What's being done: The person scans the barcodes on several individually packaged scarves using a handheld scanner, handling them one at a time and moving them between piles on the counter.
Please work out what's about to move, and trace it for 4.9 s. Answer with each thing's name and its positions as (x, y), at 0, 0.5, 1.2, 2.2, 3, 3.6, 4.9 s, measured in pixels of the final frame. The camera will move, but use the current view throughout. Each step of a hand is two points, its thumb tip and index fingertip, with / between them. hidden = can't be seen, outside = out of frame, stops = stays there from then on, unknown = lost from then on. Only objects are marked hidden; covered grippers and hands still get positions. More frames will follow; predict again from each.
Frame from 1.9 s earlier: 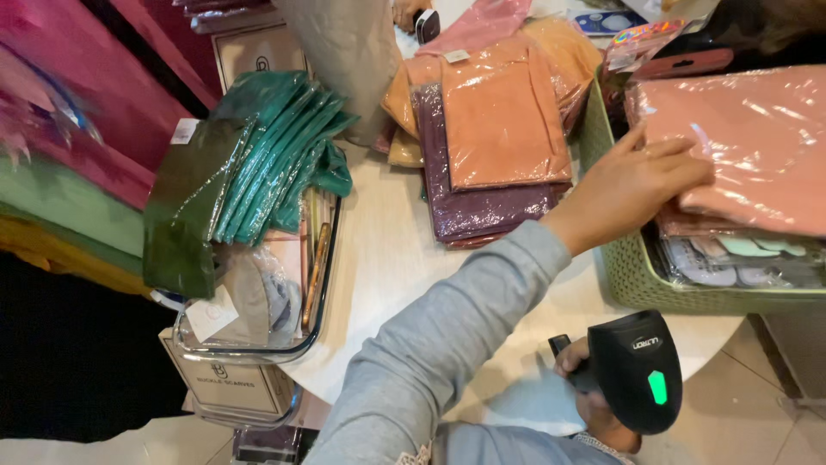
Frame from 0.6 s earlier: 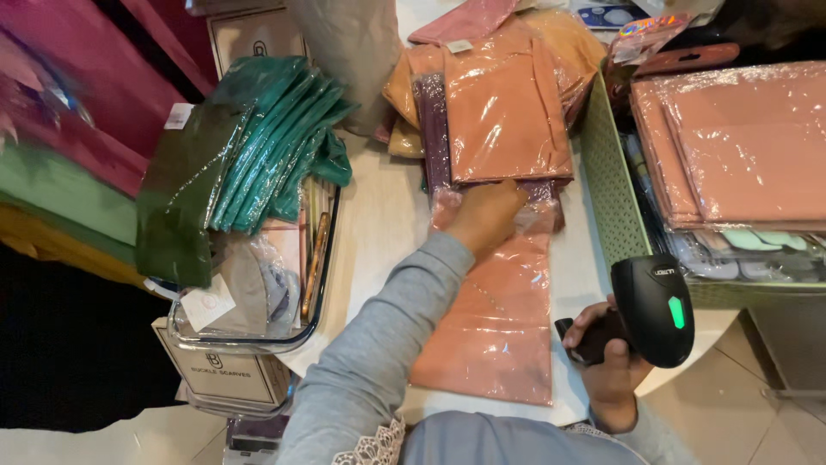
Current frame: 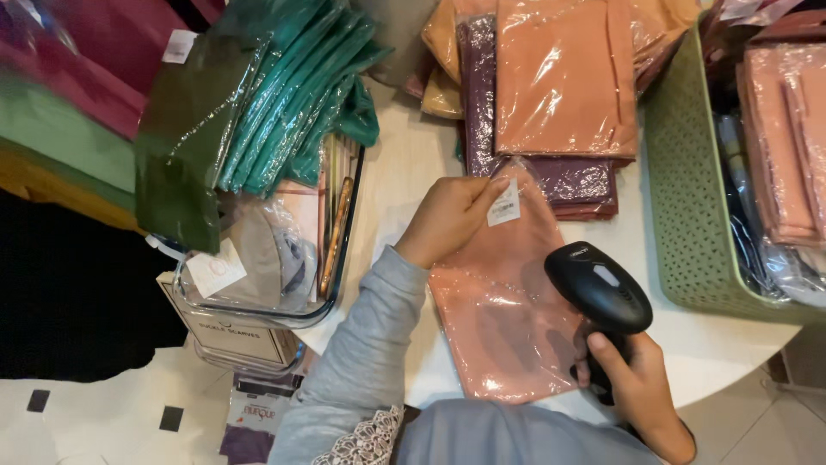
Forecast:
black handheld barcode scanner: (599, 300) (572, 300) (586, 307) (668, 338) (698, 374) (716, 364) (692, 340)
peach scarf in plastic wrap: (506, 294) (492, 286) (492, 286) (524, 260) (565, 59) stops
peach scarf in plastic wrap: (809, 136) (809, 136) (809, 136) (809, 136) outside (773, 210) (514, 233)
left hand: (504, 182)/(471, 213) (489, 180)/(450, 214) (492, 186)/(449, 214) (509, 197)/(583, 148) outside (652, 197)/(613, 189) (488, 187)/(497, 183)
right hand: (591, 336)/(583, 347) (569, 339)/(558, 341) (577, 349)/(559, 328) (628, 369)/(616, 343) (655, 398)/(624, 359) (669, 390)/(671, 332) (657, 371)/(631, 338)

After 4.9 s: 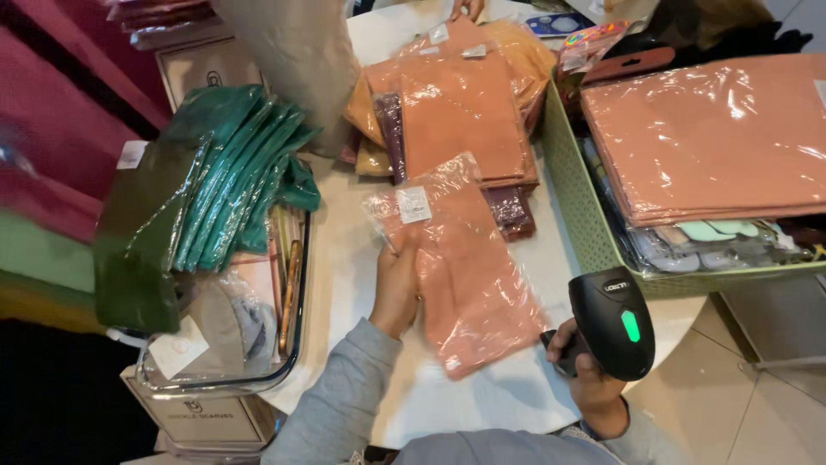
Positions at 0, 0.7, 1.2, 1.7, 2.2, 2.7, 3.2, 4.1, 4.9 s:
black handheld barcode scanner: (607, 325) (535, 321) (528, 327) (528, 323) (527, 328) (560, 326) (578, 331) (563, 338) (576, 337)
peach scarf in plastic wrap: (461, 267) (504, 309) (492, 308) (488, 308) (487, 308) (488, 304) (493, 172) (454, 123) (454, 123)
dark olive green scarf in plastic wrap: (145, 232) (145, 232) (145, 232) (145, 232) (145, 232) (145, 232) (145, 232) (138, 212) (460, 265)
left hand: (413, 229)/(423, 225) (445, 267)/(436, 231) (433, 253)/(431, 249) (425, 254)/(427, 240) (426, 254)/(425, 242) (427, 272)/(431, 238) (471, 124)/(484, 94) (179, 229)/(153, 225) (405, 217)/(372, 190)
right hand: (583, 359)/(564, 337) (535, 338)/(512, 325) (527, 350)/(508, 337) (529, 350)/(512, 341) (528, 356)/(511, 348) (571, 360)/(533, 329) (581, 370)/(546, 332) (564, 382)/(533, 341) (574, 376)/(544, 334)

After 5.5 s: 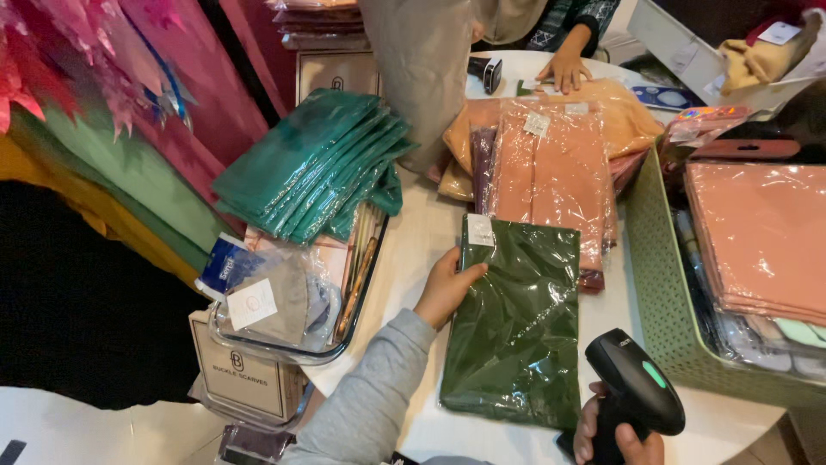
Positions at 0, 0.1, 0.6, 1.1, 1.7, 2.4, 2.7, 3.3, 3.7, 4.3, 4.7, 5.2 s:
black handheld barcode scanner: (630, 391) (625, 384) (628, 353) (598, 343) (571, 329) (584, 338) (580, 341) (646, 357) (646, 365) (618, 360) stops
dark olive green scarf in plastic wrap: (515, 320) (516, 320) (516, 323) (514, 303) (522, 296) (523, 307) (522, 308) (536, 328) (585, 159) (553, 188) stops
teal scarf in plastic wrap: (292, 152) (292, 152) (292, 152) (292, 152) (292, 152) (292, 152) (292, 152) (292, 152) (292, 152) (282, 151) (289, 120) (312, 126)
left hand: (484, 266)/(483, 252) (481, 266)/(482, 251) (480, 262)/(481, 255) (476, 255)/(474, 241) (492, 271)/(484, 243) (497, 278)/(489, 239) (496, 278)/(490, 239) (497, 345)/(498, 292) (571, 185)/(559, 104) (334, 152)/(310, 136) (246, 86)/(231, 80) (293, 94)/(281, 94)
right hand: (623, 427)/(594, 387) (621, 420)/(591, 380) (642, 388)/(621, 382) (598, 361)/(570, 348) (565, 349)/(550, 342) (571, 370)/(561, 360) (569, 373)/(559, 359) (628, 393)/(604, 351) (626, 400)/(607, 353) (596, 394)/(587, 351) (601, 395)/(590, 352) (597, 400)/(588, 363)

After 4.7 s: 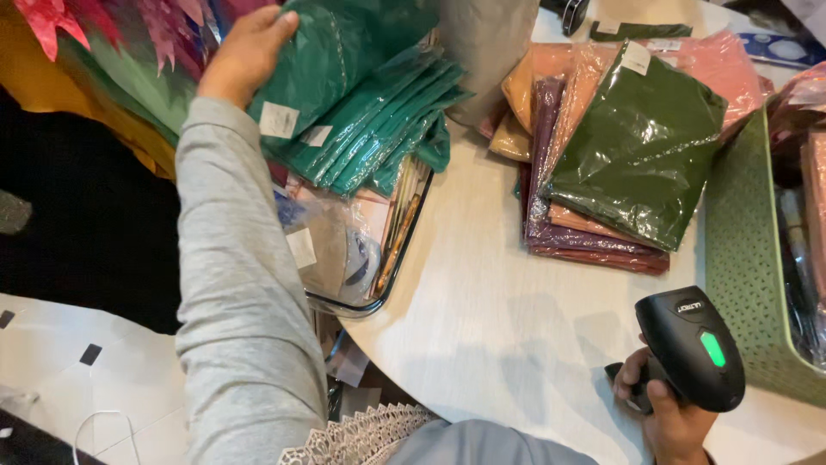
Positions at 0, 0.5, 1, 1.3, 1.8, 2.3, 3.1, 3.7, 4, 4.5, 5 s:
black handheld barcode scanner: (685, 351) (681, 356) (754, 406) (776, 411) (628, 365) (591, 362) (587, 370) (597, 381) (596, 382) (601, 384) (604, 386)
teal scarf in plastic wrap: (338, 58) (363, 65) (593, 199) (580, 302) stops
left hand: (294, 15)/(278, 7) (345, 26)/(332, 26) (542, 115)/(537, 134) (543, 253)/(531, 245) (506, 319)/(491, 265) (490, 306)/(488, 257) stops
right hand: (655, 386)/(646, 339) (649, 391)/(641, 350) (717, 435)/(704, 373) (739, 439)/(721, 379) (622, 399)/(609, 391) (587, 397)/(567, 383) (581, 410)/(566, 400) (588, 421)/(593, 447) stops

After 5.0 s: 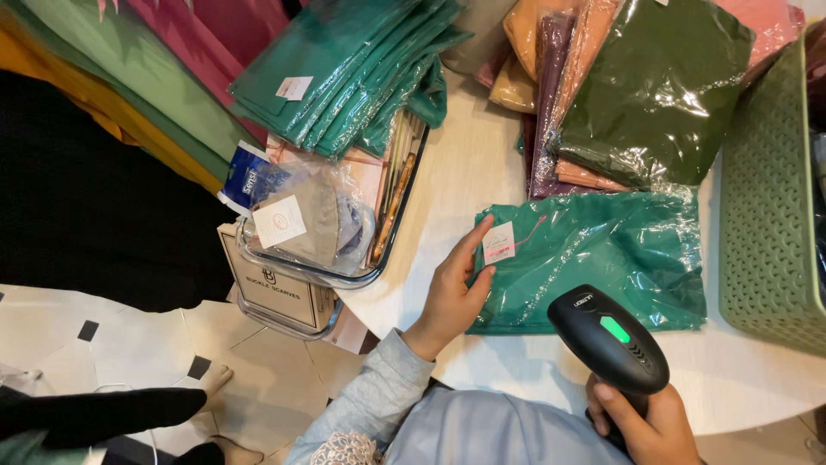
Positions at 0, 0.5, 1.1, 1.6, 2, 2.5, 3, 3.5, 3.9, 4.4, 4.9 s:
black handheld barcode scanner: (609, 347) (606, 345) (606, 349) (633, 348) (689, 356) (677, 350) (669, 351) (662, 349) (665, 350) (758, 365) (780, 379)
teal scarf in plastic wrap: (589, 261) (589, 261) (590, 261) (588, 263) (596, 269) (633, 99) (610, 90) stops
teal scarf in plastic wrap: (311, 62) (311, 62) (311, 62) (311, 62) (311, 62) (311, 62) (297, 45) (317, 34) (422, 89) (598, 251) (602, 251)
left hand: (489, 270)/(488, 221) (490, 269)/(489, 221) (489, 270)/(485, 220) (501, 277)/(504, 228) (499, 244)/(562, 229) outside (366, 90)/(351, 64) (302, 80)/(304, 66) (472, 136)/(492, 96) (525, 263)/(479, 248) (595, 305)/(635, 290)
right hand: (598, 385)/(598, 412) (596, 384)/(599, 411) (597, 387)/(597, 412) (624, 394)/(603, 365) (667, 396)/(645, 341) (658, 392)/(640, 326) (644, 391)/(630, 333) (637, 390)/(623, 335) (642, 392)/(625, 339) (733, 399)/(706, 347) (754, 413)/(722, 356)

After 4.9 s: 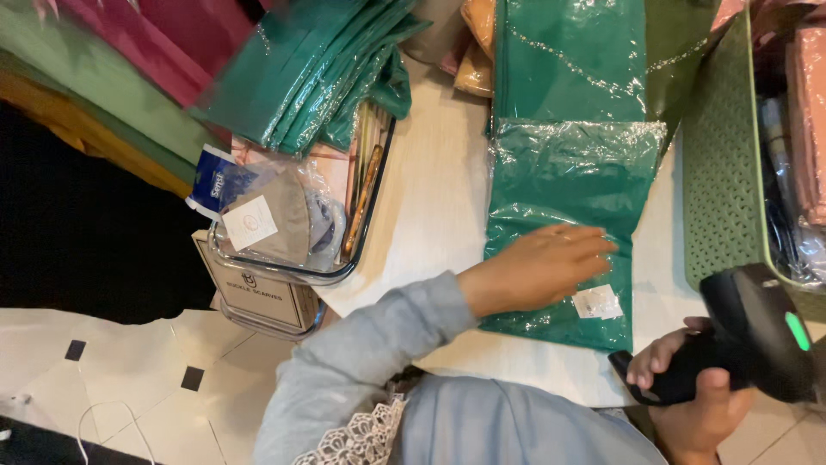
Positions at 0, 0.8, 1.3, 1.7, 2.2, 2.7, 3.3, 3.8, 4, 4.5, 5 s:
black handheld barcode scanner: (738, 342) (697, 326) (629, 312) (631, 320) (634, 324) (664, 340) (645, 342) (650, 332) (641, 334) (628, 334) hidden
teal scarf in plastic wrap: (568, 232) (508, 247) (494, 235) (491, 240) (492, 241) (511, 258) (623, 19) (608, 36) stops
teal scarf in plastic wrap: (271, 67) (271, 67) (271, 67) (271, 67) (271, 67) (271, 67) (271, 67) (271, 67) (266, 57) (265, 54) (392, 84)
left hand: (569, 286)/(605, 268) (556, 205)/(529, 200) (539, 181)/(503, 188) (543, 189)/(497, 188) (543, 191)/(506, 201) (527, 229)/(553, 202) (632, 2)/outside (502, 67)/(491, 28) (336, 61)/(311, 51) (325, 57)/(300, 57) (460, 77)/(451, 78)
right hand: (715, 376)/(687, 325) (672, 360)/(658, 320) (618, 359)/(625, 369) (619, 366)/(626, 377) (619, 370)/(632, 370) (634, 378)/(616, 337) (620, 378)/(602, 358) (615, 365)/(609, 348) (607, 370)/(599, 353) (609, 388)/(603, 377) unknown

